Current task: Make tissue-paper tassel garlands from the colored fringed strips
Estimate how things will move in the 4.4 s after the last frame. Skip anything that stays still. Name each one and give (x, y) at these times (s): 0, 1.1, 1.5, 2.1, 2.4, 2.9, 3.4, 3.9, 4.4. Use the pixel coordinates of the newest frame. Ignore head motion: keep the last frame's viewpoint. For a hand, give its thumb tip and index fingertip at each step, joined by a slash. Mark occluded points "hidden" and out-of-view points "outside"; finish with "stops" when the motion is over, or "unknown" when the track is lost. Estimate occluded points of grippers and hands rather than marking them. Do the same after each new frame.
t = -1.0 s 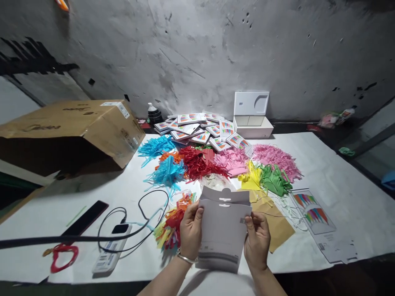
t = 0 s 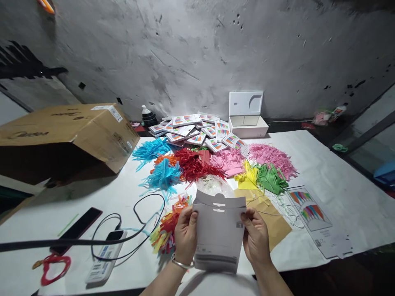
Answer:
printed garland packaging box: (218, 232) (219, 240) (222, 238) (220, 237) (221, 237) (219, 242) (219, 240) (217, 243) (214, 239)
left hand: (195, 213)/(197, 209) (200, 225)/(193, 230) (198, 224)/(201, 226) (202, 219)/(201, 222) (200, 215)/(202, 223) (199, 214)/(206, 215) (198, 212)/(204, 206) (201, 222)/(208, 221) (208, 212)/(211, 202)
right hand: (243, 215)/(245, 213) (248, 216)/(251, 213) (251, 215)/(253, 212) (249, 216)/(251, 213) (248, 216)/(251, 217) (247, 219)/(251, 222) (243, 218)/(240, 211) (248, 224)/(236, 224) (227, 220)/(221, 209)

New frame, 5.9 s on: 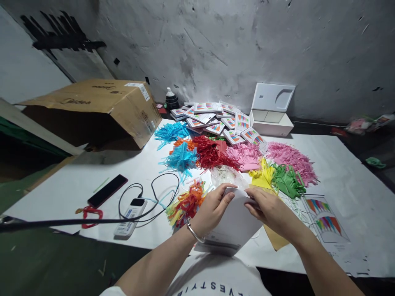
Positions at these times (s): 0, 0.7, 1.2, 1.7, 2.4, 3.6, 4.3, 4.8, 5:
left hand: (233, 194)/(238, 189) (234, 195)/(239, 188) (235, 199)/(240, 193) (238, 202)/(244, 198) (238, 200)/(244, 197) (237, 201)/(238, 197) (224, 192)/(224, 203) (224, 194)/(223, 207) (224, 192)/(218, 205)
right hand: (249, 204)/(243, 196) (250, 202)/(244, 198) (248, 207)/(248, 208) (250, 207)/(251, 210) (251, 207)/(250, 211) (245, 205)/(245, 206) (250, 207)/(247, 214) (255, 210)/(251, 218) (256, 206)/(251, 216)

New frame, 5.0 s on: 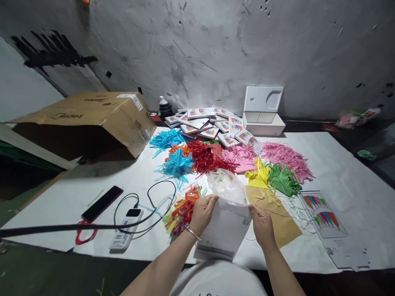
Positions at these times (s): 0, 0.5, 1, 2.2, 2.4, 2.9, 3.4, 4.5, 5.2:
printed garland packaging box: (225, 229) (230, 232) (218, 213) (218, 213) (218, 213) (218, 213) (218, 213) (219, 220) (226, 219)
brown paper sheet: (274, 215) (274, 215) (271, 213) (264, 218) (264, 218) (269, 222) stops
white string: (272, 206) (272, 206) (272, 204) (296, 216) (298, 210) (299, 216) stops
left hand: (217, 195)/(212, 208) (219, 192)/(225, 195) (248, 221)/(247, 221) (254, 204)/(253, 207) (254, 204)/(253, 207) (258, 201)/(259, 210) (256, 202)/(255, 211) (213, 188)/(208, 187) (223, 193)/(223, 194)
right hand: (250, 206)/(246, 217) (251, 201)/(243, 198) (267, 229)/(268, 223) (308, 207)/(306, 208) (311, 205)/(316, 201) (260, 204)/(257, 204) (263, 203)/(259, 206) (240, 207)/(240, 209) (236, 198)/(236, 200)

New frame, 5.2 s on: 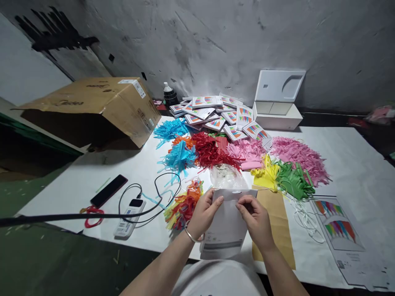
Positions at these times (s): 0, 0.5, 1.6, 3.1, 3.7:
printed garland packaging box: (226, 222) (228, 231) (232, 238) (242, 221) (239, 214)
multicolored tassel bundle: (182, 207) (182, 207) (182, 207) (198, 210) (280, 247)
left hand: (224, 198)/(224, 197) (224, 207)/(225, 205) (224, 210)/(225, 202) (190, 204)/(190, 189) (251, 237)/(249, 218)
right hand: (238, 204)/(238, 206) (241, 210)/(239, 211) (241, 210)/(257, 190) (222, 230)/(219, 214) (289, 244)/(292, 237)

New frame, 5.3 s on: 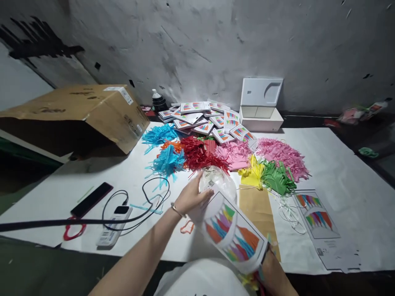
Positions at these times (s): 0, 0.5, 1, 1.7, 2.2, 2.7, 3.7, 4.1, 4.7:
printed garland packaging box: (233, 234) (236, 257) (225, 227) (224, 219) (224, 217) (214, 226) (209, 231) (210, 234) (209, 236)
left hand: (215, 196)/(210, 182) (207, 244)/(215, 230) (203, 237)/(208, 222) (207, 230)/(207, 221) (199, 232)/(203, 221) (207, 240)/(207, 228) (198, 210)/(199, 207) (204, 212)/(204, 213) (205, 221)/(211, 216)

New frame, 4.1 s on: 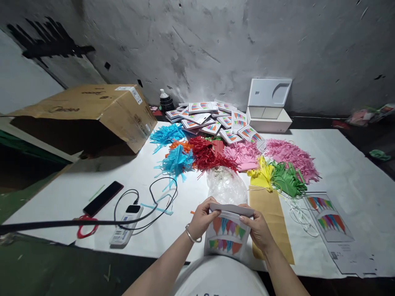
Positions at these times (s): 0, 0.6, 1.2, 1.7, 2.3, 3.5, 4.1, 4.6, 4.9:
printed garland packaging box: (227, 233) (226, 235) (225, 234) (226, 235) (226, 235) (230, 242) (231, 238) (235, 235) (235, 237)
left hand: (221, 211)/(220, 212) (222, 220)/(228, 215) (224, 213)/(225, 207) (223, 212)/(225, 210) (223, 214)/(226, 212) (229, 221)/(220, 198) (225, 218)/(221, 201) (241, 232)/(252, 232) (243, 230)/(251, 232)
right hand: (241, 216)/(238, 214) (243, 217)/(240, 218) (240, 218)/(233, 210) (241, 219)/(233, 210) (241, 219)/(232, 210) (235, 223)/(226, 218) (244, 225)/(235, 220) (252, 224)/(244, 221) (252, 226)/(242, 221)

